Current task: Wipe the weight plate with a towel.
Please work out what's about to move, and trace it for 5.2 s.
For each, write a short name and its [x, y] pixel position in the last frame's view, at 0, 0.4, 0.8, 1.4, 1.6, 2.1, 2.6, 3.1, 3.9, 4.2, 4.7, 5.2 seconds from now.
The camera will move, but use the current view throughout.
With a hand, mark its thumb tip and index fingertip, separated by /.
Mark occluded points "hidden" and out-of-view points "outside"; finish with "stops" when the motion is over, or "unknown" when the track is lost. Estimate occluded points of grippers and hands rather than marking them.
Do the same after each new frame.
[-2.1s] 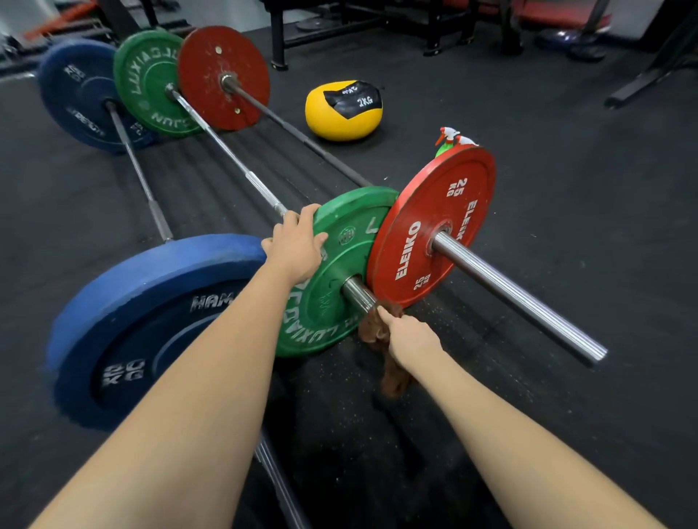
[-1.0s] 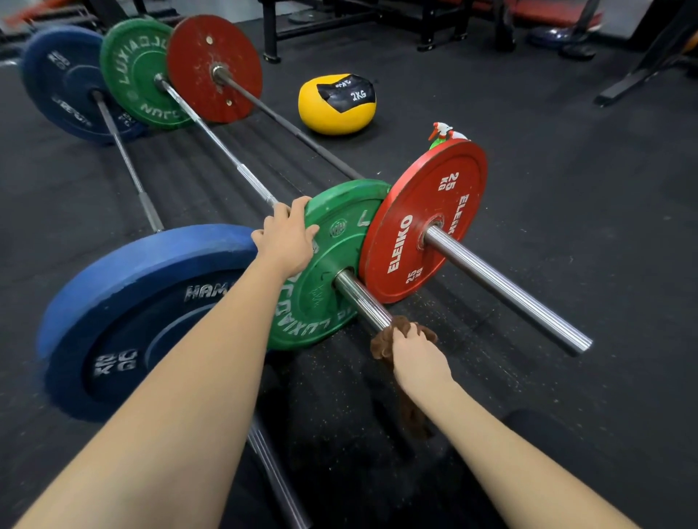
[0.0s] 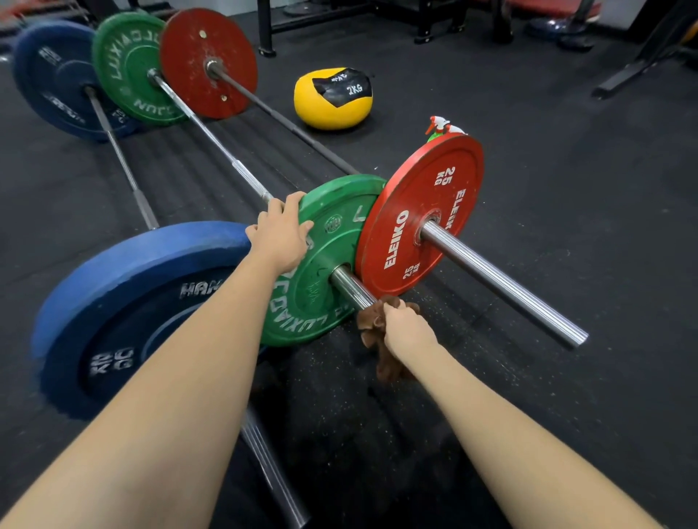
brown towel: [380, 333] [410, 368] [388, 344] [400, 352] [395, 350] [433, 388] [387, 338] [385, 329] [428, 366] [416, 356] [442, 384] [429, 378]
right hand: [396, 326]/[388, 303] [429, 381]/[418, 336] [402, 346]/[398, 311] [419, 364]/[414, 326] [413, 358]/[406, 320] [452, 388]/[445, 366] [375, 282]/[374, 303] [373, 295]/[370, 306] [413, 331]/[391, 346] [408, 312]/[397, 326] [430, 336]/[417, 349] [429, 317]/[425, 334]

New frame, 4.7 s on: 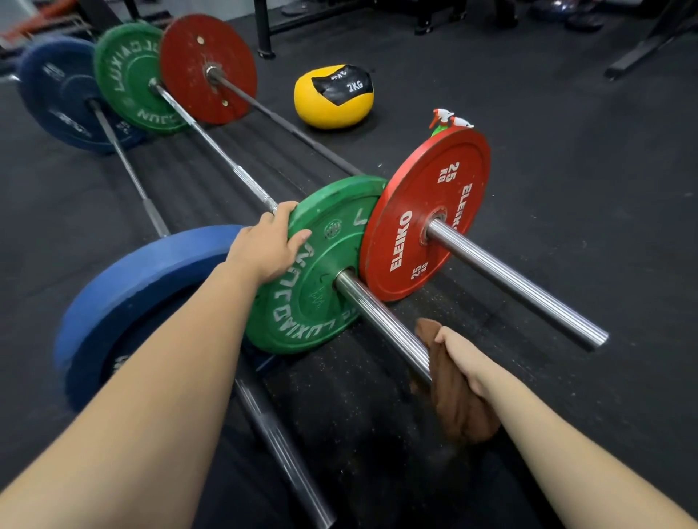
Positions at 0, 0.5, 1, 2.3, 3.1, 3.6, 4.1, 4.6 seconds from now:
brown towel: [454, 390] [440, 384] [373, 329] [436, 388] [360, 265] [346, 287] [352, 289] [389, 342]
right hand: [439, 341]/[427, 354] [437, 321]/[434, 338] [365, 278]/[366, 284] [446, 335]/[444, 360] [370, 280]/[374, 250] [349, 323]/[341, 301] [354, 322]/[348, 302] [419, 415]/[403, 379]

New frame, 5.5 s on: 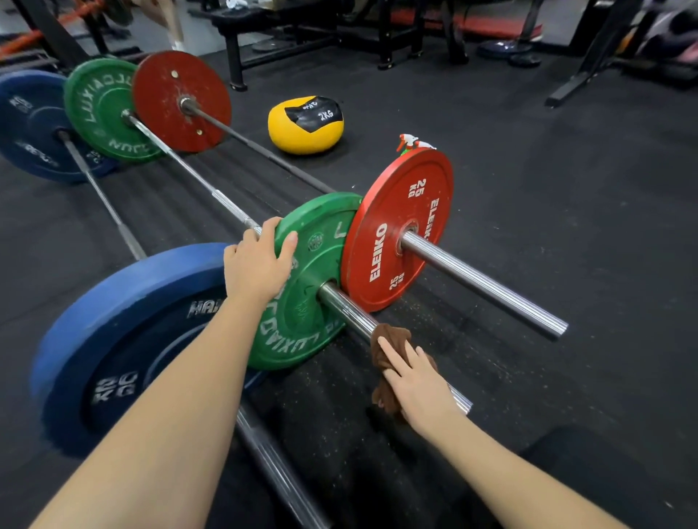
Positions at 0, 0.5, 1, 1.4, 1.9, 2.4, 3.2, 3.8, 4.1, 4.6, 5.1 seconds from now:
brown towel: [388, 360] [441, 369] [423, 240] [413, 244] [428, 254] [474, 284] [496, 296] [490, 288] [524, 313] [472, 276] [455, 271]
left hand: [291, 233]/[277, 222] [334, 187]/[308, 189] [363, 211]/[341, 188] [365, 203]/[342, 188] [368, 204]/[348, 186] [376, 209]/[349, 189] [402, 207]/[364, 186] [377, 206]/[358, 192] [380, 207]/[358, 195] [447, 142]/[416, 146] [428, 147]/[406, 156]
right hand: [401, 395]/[384, 369] [451, 353]/[435, 327] [427, 248]/[431, 223] [414, 253]/[422, 223] [430, 260]/[431, 228] [481, 294]/[483, 255] [498, 306]/[515, 284] [495, 307]/[502, 272] [532, 328]/[544, 292] [469, 279]/[478, 256] [453, 237]/[447, 246]

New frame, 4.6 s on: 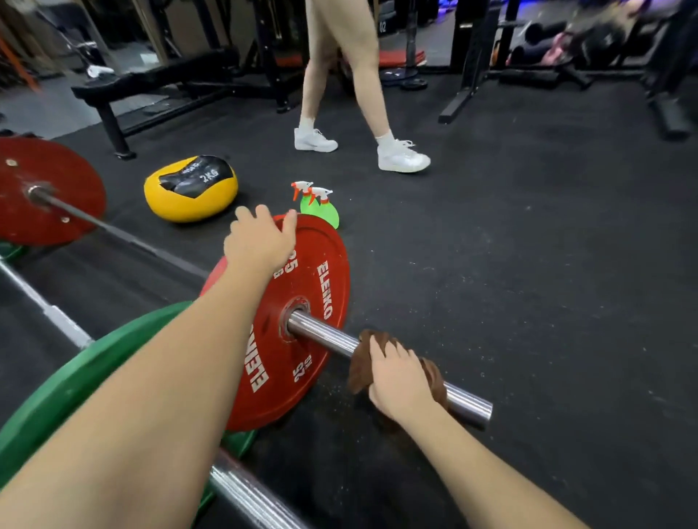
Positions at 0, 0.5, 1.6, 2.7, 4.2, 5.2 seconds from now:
brown towel: [371, 362] [354, 355] [350, 352] [383, 381] [326, 305] [336, 334]
left hand: [291, 211]/[261, 219] [274, 218]/[255, 232] [285, 217]/[259, 237] [276, 226]/[253, 241] [279, 231]/[252, 240] [287, 232]/[251, 240]
right hand: [366, 370]/[374, 332] [342, 313]/[341, 322] [328, 305]/[323, 319] [367, 330]/[370, 354] [334, 299]/[330, 282] [326, 324]/[330, 320]

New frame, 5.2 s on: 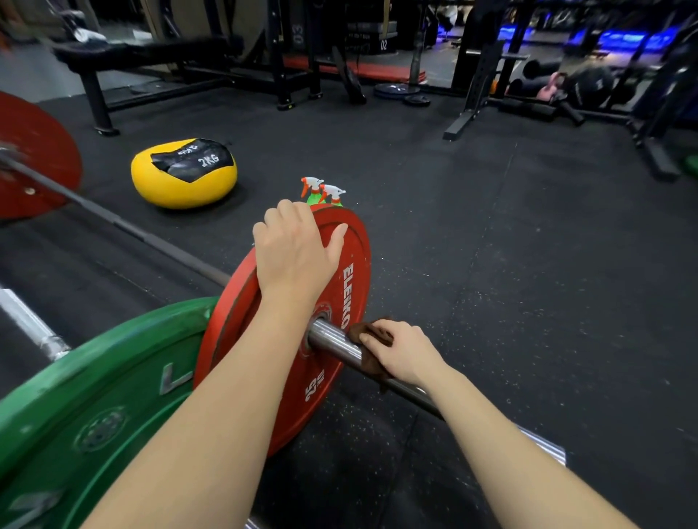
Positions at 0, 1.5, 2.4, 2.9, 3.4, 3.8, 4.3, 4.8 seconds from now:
brown towel: [373, 347] [477, 396] [388, 342] [326, 396] [355, 368] [344, 349] [407, 388] [485, 456]
left hand: [337, 221]/[292, 226] [331, 252]/[295, 208] [382, 342]/[379, 320] [316, 377]/[284, 367] [349, 352]/[334, 344] [340, 339]/[312, 332] [408, 378]/[387, 364] [479, 431]/[453, 412]
right hand: [363, 334]/[364, 330] [478, 375]/[476, 396] [405, 302]/[397, 314] [443, 353]/[445, 379] [436, 353]/[447, 393] [448, 354]/[457, 393] [480, 348]/[451, 372] [489, 355]/[457, 369]

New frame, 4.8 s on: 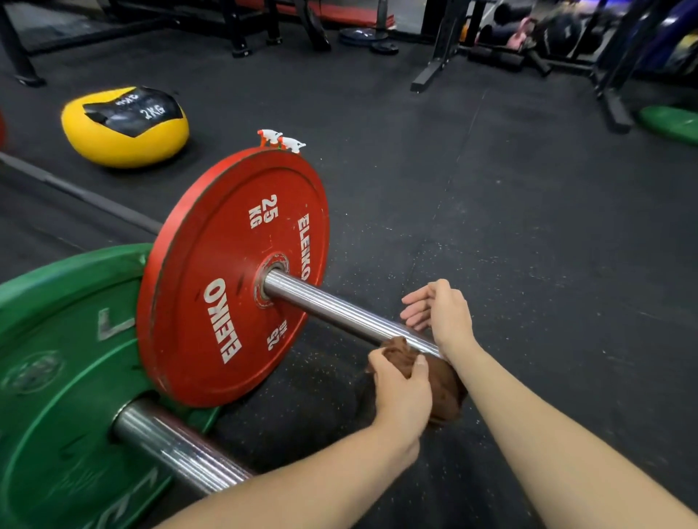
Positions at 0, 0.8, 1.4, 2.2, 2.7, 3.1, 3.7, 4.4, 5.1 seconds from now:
brown towel: [425, 377] [409, 370] outside hidden hidden hidden outside outside outside
left hand: [421, 357]/[399, 343] [398, 359]/[381, 350] unknown
right hand: [435, 292]/[405, 307] [428, 299]/[398, 310] outside unknown

